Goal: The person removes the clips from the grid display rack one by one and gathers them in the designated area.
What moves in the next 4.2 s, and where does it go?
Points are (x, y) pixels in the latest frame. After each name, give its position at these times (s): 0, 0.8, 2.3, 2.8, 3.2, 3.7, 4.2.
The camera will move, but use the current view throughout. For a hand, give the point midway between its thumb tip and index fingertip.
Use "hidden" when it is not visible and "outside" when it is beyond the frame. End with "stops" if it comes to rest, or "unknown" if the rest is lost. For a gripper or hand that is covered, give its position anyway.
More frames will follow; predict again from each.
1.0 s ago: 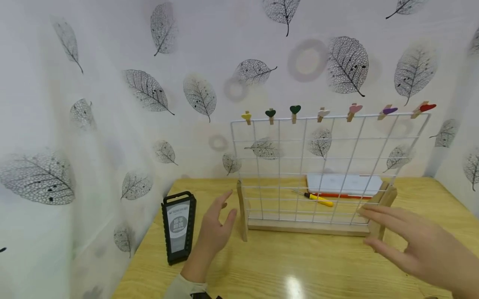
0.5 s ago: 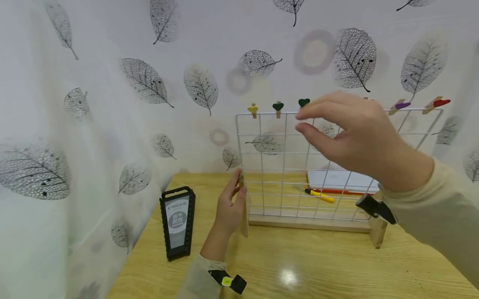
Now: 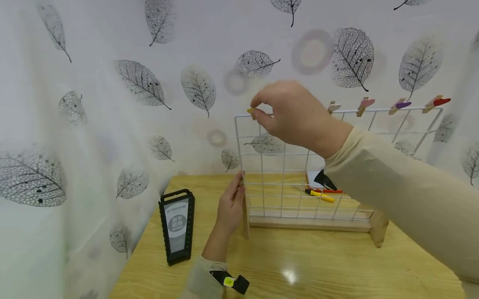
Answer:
yellow heart wooden clip: (252, 113) (253, 115) (300, 205) (308, 248) stops
right hand: (251, 110) (251, 110) (299, 200) (304, 246) (305, 250) (305, 250) (302, 239)

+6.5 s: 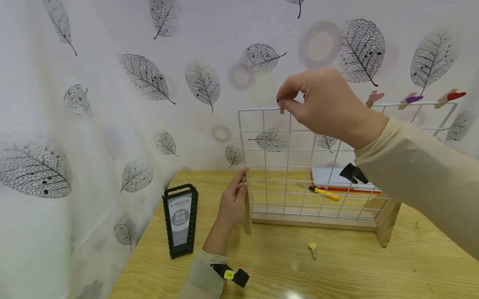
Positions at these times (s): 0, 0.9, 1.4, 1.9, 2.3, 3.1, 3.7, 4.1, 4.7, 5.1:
green heart wooden clip: (281, 106) (286, 102) (310, 138) (325, 185) (328, 215) (327, 250) stops
right hand: (280, 102) (287, 99) (311, 138) (325, 182) (327, 215) (322, 247) (320, 236) (329, 197) (324, 102) (308, 98)

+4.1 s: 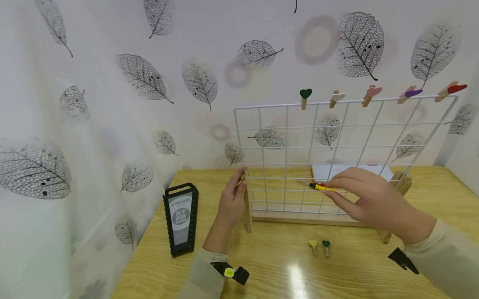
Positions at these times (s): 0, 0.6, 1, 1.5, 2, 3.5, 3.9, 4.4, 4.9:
green heart wooden clip: (305, 98) (305, 98) (305, 98) (304, 100) (304, 103) (345, 168) (346, 203) (343, 230) (341, 245)
right hand: (327, 195) (319, 99) (304, 94) (302, 98) (303, 101) (348, 169) (347, 202) (341, 229) (339, 243)

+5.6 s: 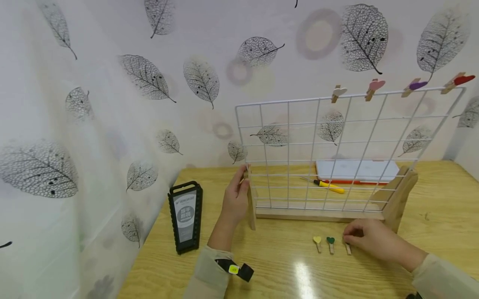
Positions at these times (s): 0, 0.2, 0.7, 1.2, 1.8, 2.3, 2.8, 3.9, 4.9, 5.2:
white heart wooden clip: (338, 93) (338, 93) (338, 93) (338, 93) (337, 91) (332, 93) (330, 94) (340, 115) (327, 257) (324, 266)
right hand: (343, 239) (341, 227) (347, 187) (355, 132) (334, 91) (335, 90) (334, 91) (350, 113) (326, 256) (323, 266)

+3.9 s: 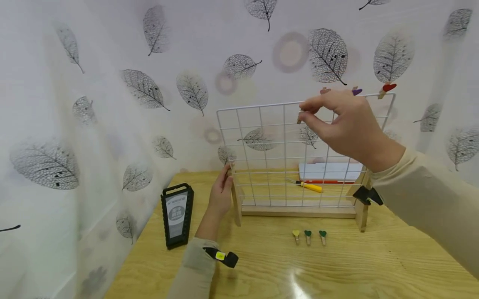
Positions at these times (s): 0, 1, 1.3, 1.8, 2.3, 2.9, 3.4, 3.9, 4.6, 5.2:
white heart wooden clip: (301, 117) (301, 245) (299, 255) stops
right hand: (300, 114) (298, 242) (297, 253) (296, 254) (295, 230) (319, 134) (328, 92) (320, 92) (322, 91) (326, 85)

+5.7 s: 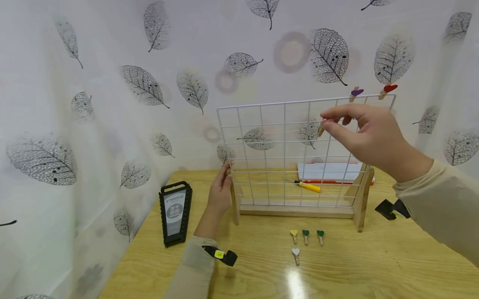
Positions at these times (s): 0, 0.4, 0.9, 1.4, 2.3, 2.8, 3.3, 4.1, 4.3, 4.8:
pink heart wooden clip: (322, 128) (320, 176) (311, 236) (312, 259) stops
right hand: (323, 123) (319, 174) (308, 235) (308, 256) (318, 215) (352, 127) (352, 84) (355, 92) stops

